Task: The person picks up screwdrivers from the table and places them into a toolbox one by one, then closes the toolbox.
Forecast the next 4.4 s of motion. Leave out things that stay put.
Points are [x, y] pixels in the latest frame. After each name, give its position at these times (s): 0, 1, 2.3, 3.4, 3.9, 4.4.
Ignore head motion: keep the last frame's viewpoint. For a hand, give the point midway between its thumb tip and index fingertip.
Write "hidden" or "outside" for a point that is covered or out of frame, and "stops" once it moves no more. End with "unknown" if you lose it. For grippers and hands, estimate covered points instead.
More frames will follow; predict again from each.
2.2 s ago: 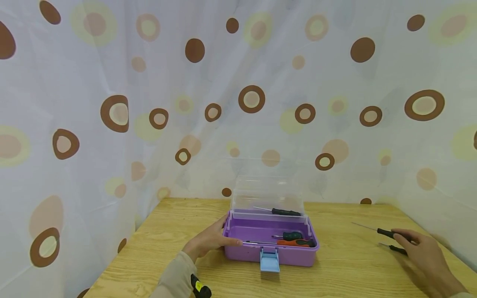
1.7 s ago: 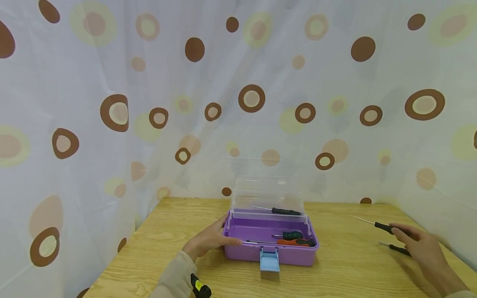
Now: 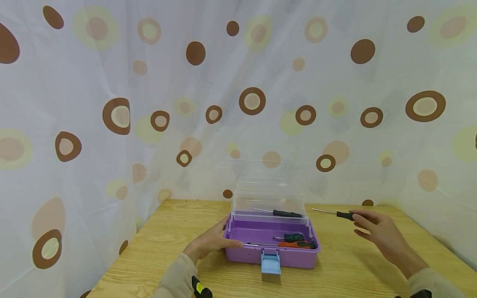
long dark-handled screwdriver: [341, 214] [324, 210] [294, 210] [280, 212] [280, 208] [280, 207]
right hand: [351, 210] [334, 205] [301, 205] [294, 206] [296, 203] [300, 203]

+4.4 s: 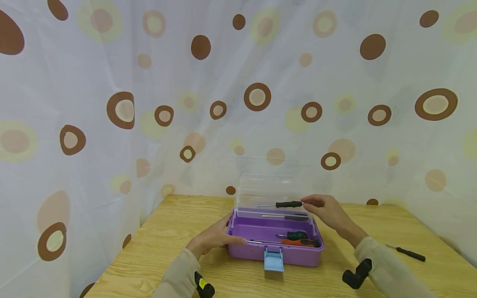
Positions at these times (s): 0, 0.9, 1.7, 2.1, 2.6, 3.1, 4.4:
right hand: [304, 201] [327, 200] [354, 207] [365, 211] [381, 219] [396, 224] [407, 250]

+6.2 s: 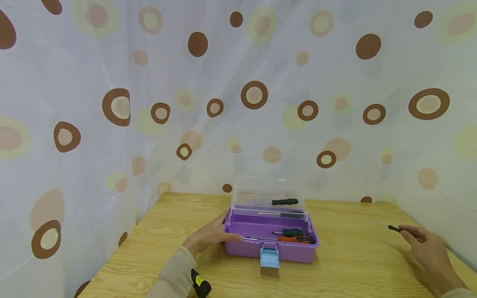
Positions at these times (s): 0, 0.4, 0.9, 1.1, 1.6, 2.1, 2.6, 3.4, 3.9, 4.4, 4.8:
small black screwdriver: [397, 229] [392, 228] [388, 224] [383, 222] [367, 219] [356, 215] [347, 212] [329, 206] [316, 205] [308, 203] [301, 204]
right hand: [399, 224] [391, 220] [387, 218] [382, 217] [368, 214] [357, 210] [349, 207] [334, 200] [321, 199] [312, 198] [305, 199]

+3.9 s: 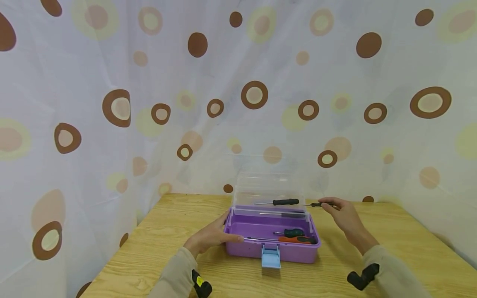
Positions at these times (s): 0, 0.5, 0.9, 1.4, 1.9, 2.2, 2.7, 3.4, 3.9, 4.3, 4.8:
small black screwdriver: [317, 204] [309, 203] [302, 204] [295, 204] [287, 210] stops
left hand: [244, 217] [244, 217] [244, 217] [244, 217] [244, 217] [244, 217] [238, 206] [233, 187] [249, 188] [244, 185] [242, 186]
right hand: [322, 199] [314, 198] [306, 199] [300, 199] [299, 199] [300, 197] [320, 185] [323, 183] [312, 186] [308, 186] [306, 185]

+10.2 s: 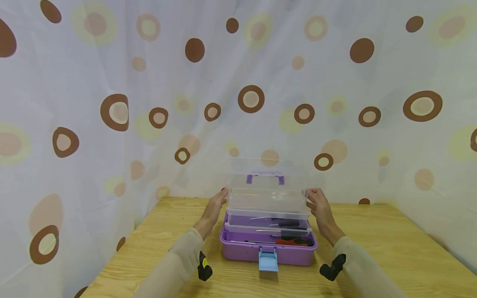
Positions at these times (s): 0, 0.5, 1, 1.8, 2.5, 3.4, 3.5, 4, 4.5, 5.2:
clear lid of purple toolbox: [268, 190] [267, 190] [268, 192] [268, 202] [268, 211] [268, 220] stops
left hand: [234, 187] [233, 191] [233, 193] [232, 202] [233, 212] [233, 223] [233, 223] [232, 224] [232, 225] [236, 211]

